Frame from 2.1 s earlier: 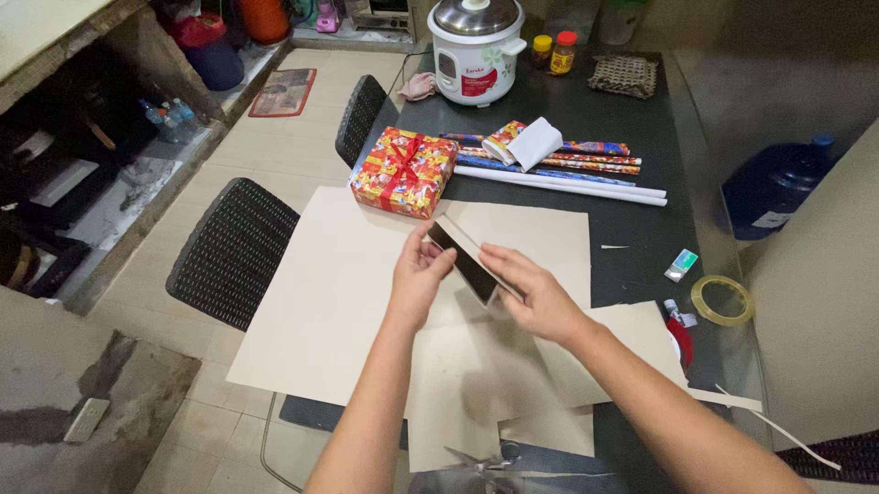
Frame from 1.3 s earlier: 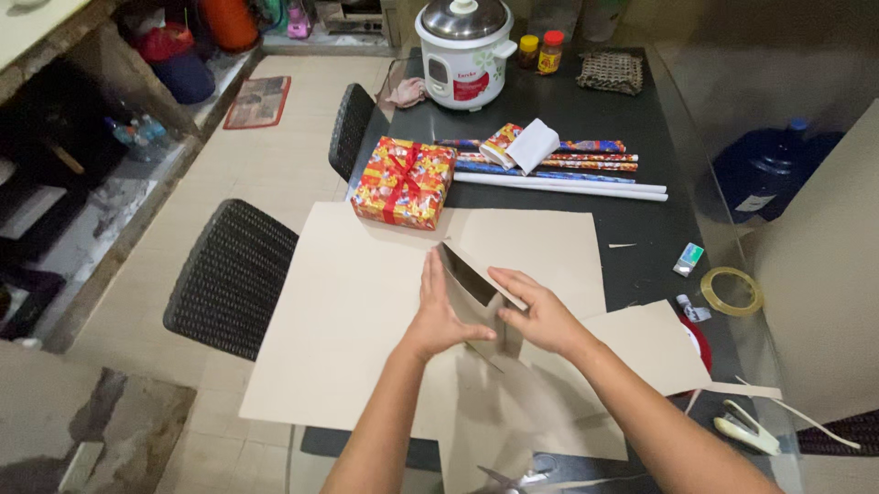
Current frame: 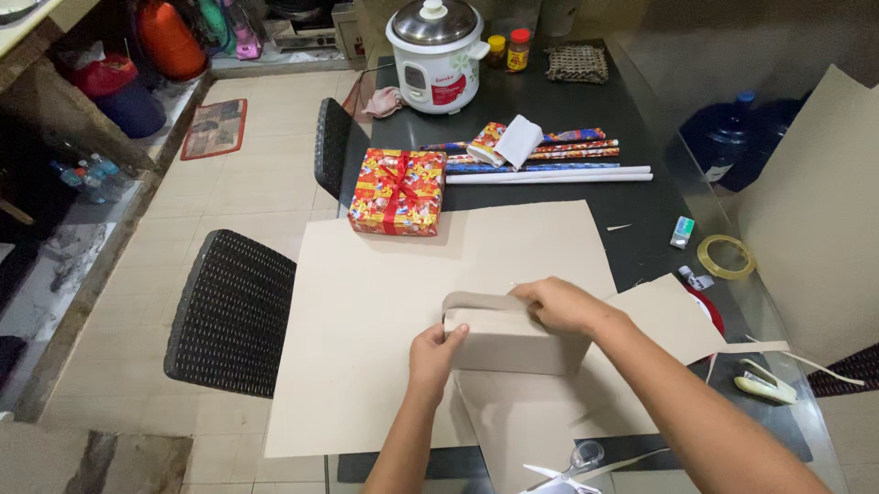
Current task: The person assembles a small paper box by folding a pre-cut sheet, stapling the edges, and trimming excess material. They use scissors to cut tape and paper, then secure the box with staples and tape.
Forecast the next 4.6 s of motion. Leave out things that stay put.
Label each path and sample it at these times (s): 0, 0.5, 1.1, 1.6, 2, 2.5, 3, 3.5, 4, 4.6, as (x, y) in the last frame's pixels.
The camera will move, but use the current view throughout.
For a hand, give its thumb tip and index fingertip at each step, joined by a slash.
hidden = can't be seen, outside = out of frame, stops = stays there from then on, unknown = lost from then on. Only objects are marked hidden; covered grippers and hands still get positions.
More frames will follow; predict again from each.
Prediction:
beige paper box: (514, 336) (501, 344) (502, 341) (499, 344) (506, 346) (495, 344) stops
silver scissors: (571, 472) (571, 472) (571, 472) (571, 472) (571, 472) (571, 472) (552, 448) (561, 425) (638, 266) (576, 278)
left hand: (465, 327)/(465, 339) (450, 321)/(451, 330) (444, 323)/(443, 335) (470, 341)/(455, 332) (481, 340)/(462, 323) (532, 355)/(538, 301) (526, 341)/(526, 294) (529, 341)/(528, 296) (528, 335)/(526, 290) (529, 334)/(527, 288)
right hand: (534, 309)/(508, 300) (505, 339)/(502, 298) (566, 343)/(562, 303) (555, 338)/(551, 301) (568, 345)/(558, 304) (588, 419)/(591, 411) (596, 469)/(583, 445) (581, 427)/(563, 408) (657, 262)/(651, 244) (592, 266)/(576, 259)

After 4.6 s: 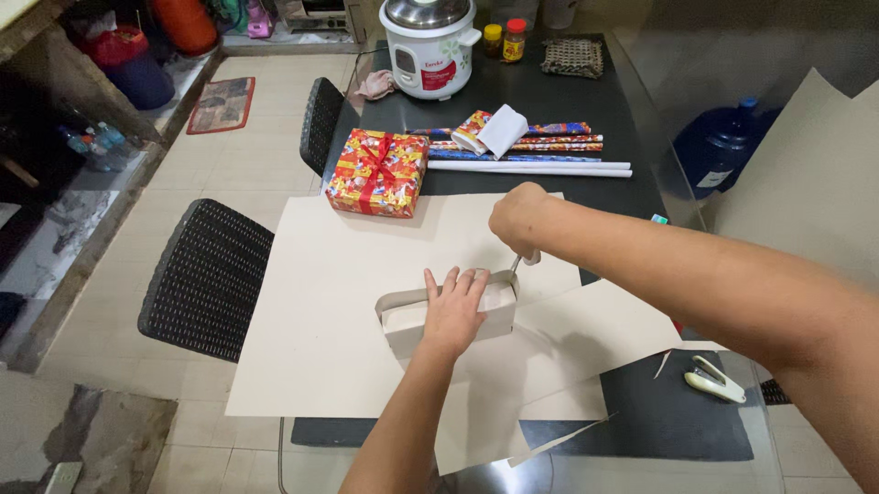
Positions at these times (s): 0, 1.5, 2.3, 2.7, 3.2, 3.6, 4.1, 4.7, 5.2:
beige paper box: (448, 317) (445, 314) (445, 314) (444, 315) (441, 311) (442, 312) (443, 313) (450, 316) (443, 299)
silver scissors: (519, 261) (508, 261) (507, 261) (520, 252) (545, 337) (536, 352) stops
left hand: (482, 316)/(482, 271) (480, 316)/(483, 271) (477, 318)/(482, 271) (475, 318)/(480, 270) (471, 323)/(478, 291) (473, 323)/(477, 298) (475, 328)/(480, 303) (456, 326)/(452, 307) (443, 310)/(427, 284)
right hand: (540, 251)/(527, 244) (520, 252)/(511, 247) (527, 255)/(515, 248) (550, 249)/(549, 244) (553, 361)/(564, 344) (516, 294)/(512, 281) (500, 310)/(497, 300) (502, 312)/(507, 268) (492, 311)/(493, 286)

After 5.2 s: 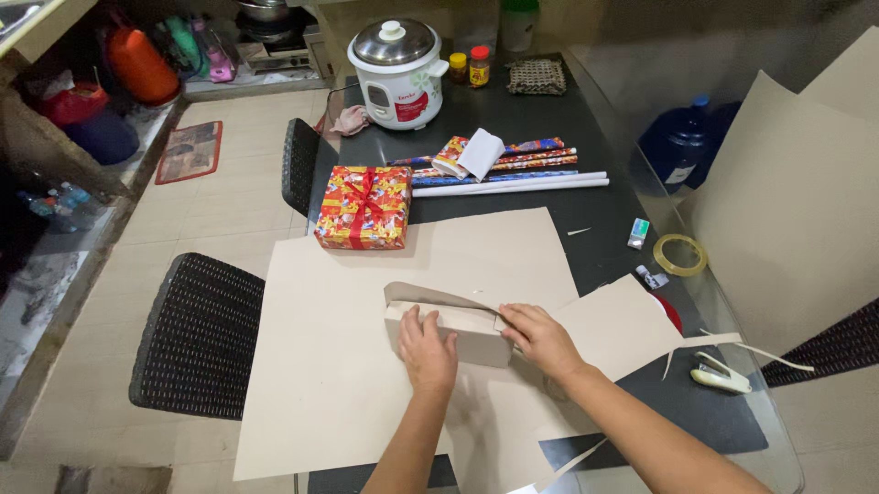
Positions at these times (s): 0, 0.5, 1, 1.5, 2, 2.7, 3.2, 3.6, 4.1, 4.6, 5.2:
beige paper box: (453, 327) (448, 320) (495, 293) (500, 290) (509, 303) (506, 297) (508, 310) (508, 308) (502, 323) (498, 321) (497, 314)
left hand: (454, 337)/(435, 313) (465, 336)/(434, 331) (460, 336)/(459, 320) (469, 337)/(450, 317) (454, 341)/(454, 331) (463, 341)/(456, 330) (462, 339)/(455, 330) (456, 342)/(458, 336) (470, 379)/(476, 373) (496, 385)/(496, 379) (488, 378)/(486, 355)
right hand: (503, 333)/(501, 308) (499, 339)/(500, 314) (486, 351)/(472, 328) (486, 343)/(486, 334) (467, 343)/(465, 331) (466, 343)/(455, 331) (542, 284)/(538, 260) (556, 296)/(554, 278) (562, 337)/(565, 315) (562, 343)/(555, 332) (562, 343)/(557, 334)

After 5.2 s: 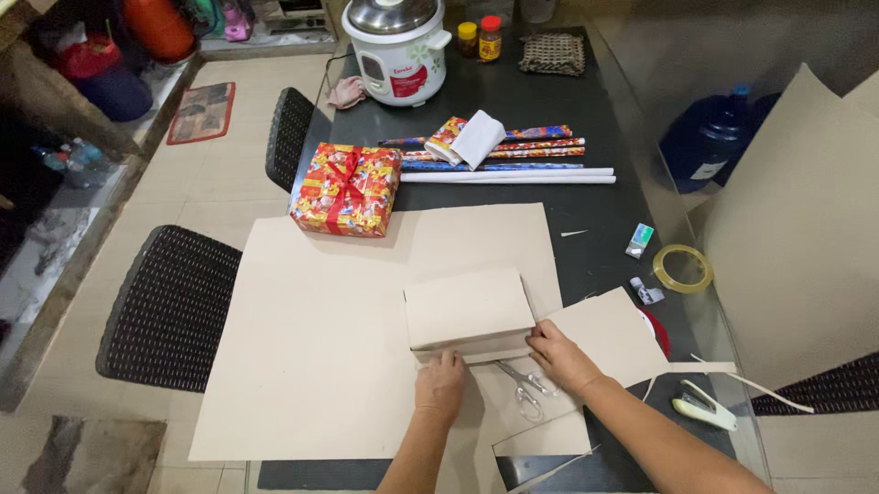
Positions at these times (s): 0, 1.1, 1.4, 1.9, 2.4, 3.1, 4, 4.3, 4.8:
beige paper box: (468, 314) (470, 311) (470, 314) (473, 316) (477, 321) (506, 331) (497, 354) (500, 347) (497, 356)
left hand: (452, 379)/(454, 355) (443, 362)/(444, 350) (446, 366)/(448, 353) (457, 368)/(461, 351) (461, 369)/(463, 363) (500, 310)/(483, 258) (460, 334)/(460, 330) (452, 325)/(449, 321) (447, 325)/(438, 317)
right hand: (531, 354)/(527, 343) (521, 338)/(527, 340) (526, 348)/(528, 343) (522, 353)/(526, 348) (529, 353)/(542, 334) (497, 301)/(482, 270) (451, 328)/(440, 304) (479, 297)/(465, 284) (559, 391)/(558, 359)

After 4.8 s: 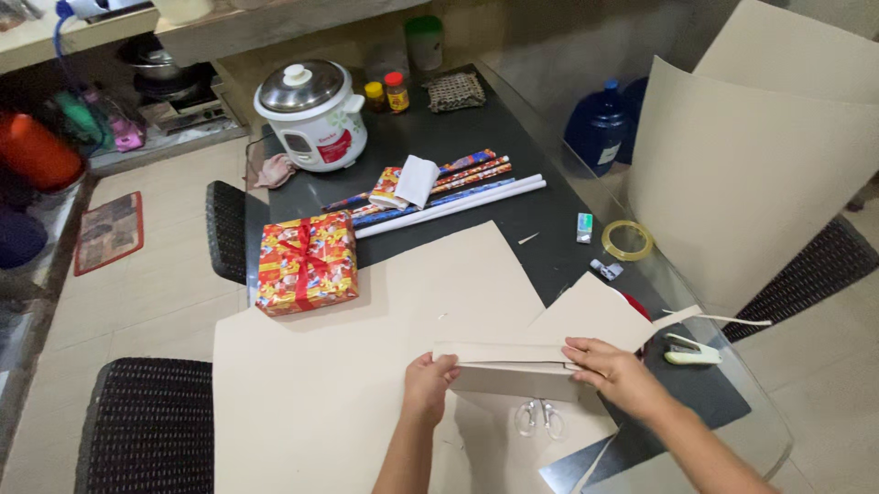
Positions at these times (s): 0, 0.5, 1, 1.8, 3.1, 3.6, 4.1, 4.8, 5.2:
beige paper box: (508, 368) (506, 358) (497, 359) (503, 325) (455, 354) (471, 339) (457, 335) (445, 343) (446, 336)
pale yellow stapler: (691, 351) (691, 351) (691, 351) (675, 347) (524, 325) (528, 337) (509, 326) (494, 323) (492, 318)
left hand: (451, 357)/(439, 352) (453, 351)/(452, 357) (458, 377)/(451, 375) (475, 362)/(475, 364) (468, 378)/(451, 349) (499, 360)/(473, 322) (492, 353)/(473, 313) (480, 350)/(465, 309) (483, 346)/(465, 304)
right hand: (575, 377)/(563, 348) (567, 363)/(556, 347) (561, 350)/(557, 339) (677, 369)/(681, 334) (531, 339)/(503, 300) (529, 352)/(509, 319) (500, 332)/(490, 323) (477, 325)/(478, 326) (471, 317)/(477, 325)

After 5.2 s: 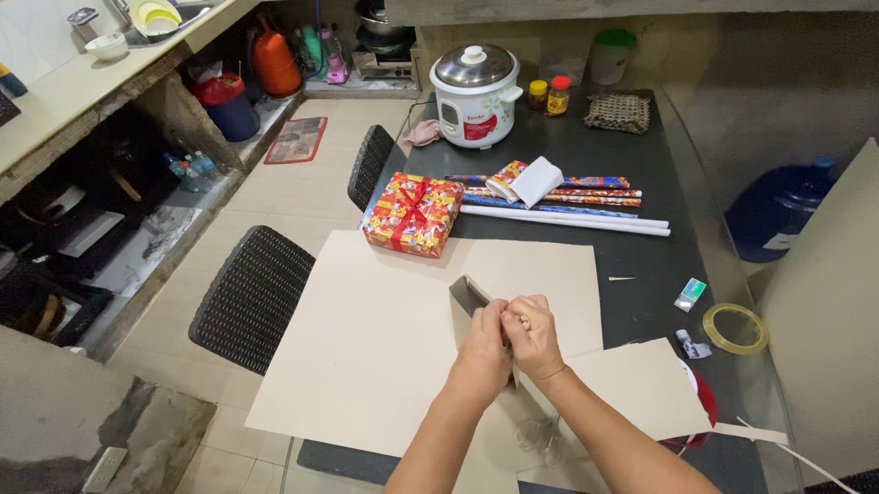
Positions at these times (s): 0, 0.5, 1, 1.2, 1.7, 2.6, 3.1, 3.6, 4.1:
beige paper box: (475, 318) (472, 313) (471, 318) (458, 329) (467, 349) (464, 351) (448, 343) (450, 351) (451, 353)
pale yellow stapler: (522, 322) (514, 314) (510, 316) (540, 291) (550, 303) (566, 322) stops
left hand: (505, 345)/(504, 299) (514, 350)/(497, 305) (500, 343)/(485, 287) (470, 336)/(440, 292) (411, 358)/(392, 342) (448, 375)/(463, 349) (437, 361)/(454, 336) (478, 349)/(476, 319) (573, 341)/(576, 344)
right hand: (505, 314)/(509, 324) (497, 309)/(500, 317) (526, 283)/(513, 299) (537, 264)/(536, 277) (534, 302)/(518, 302) (511, 360)/(501, 337) (516, 345)/(510, 322) (558, 333)/(538, 322) (631, 326)/(565, 327)

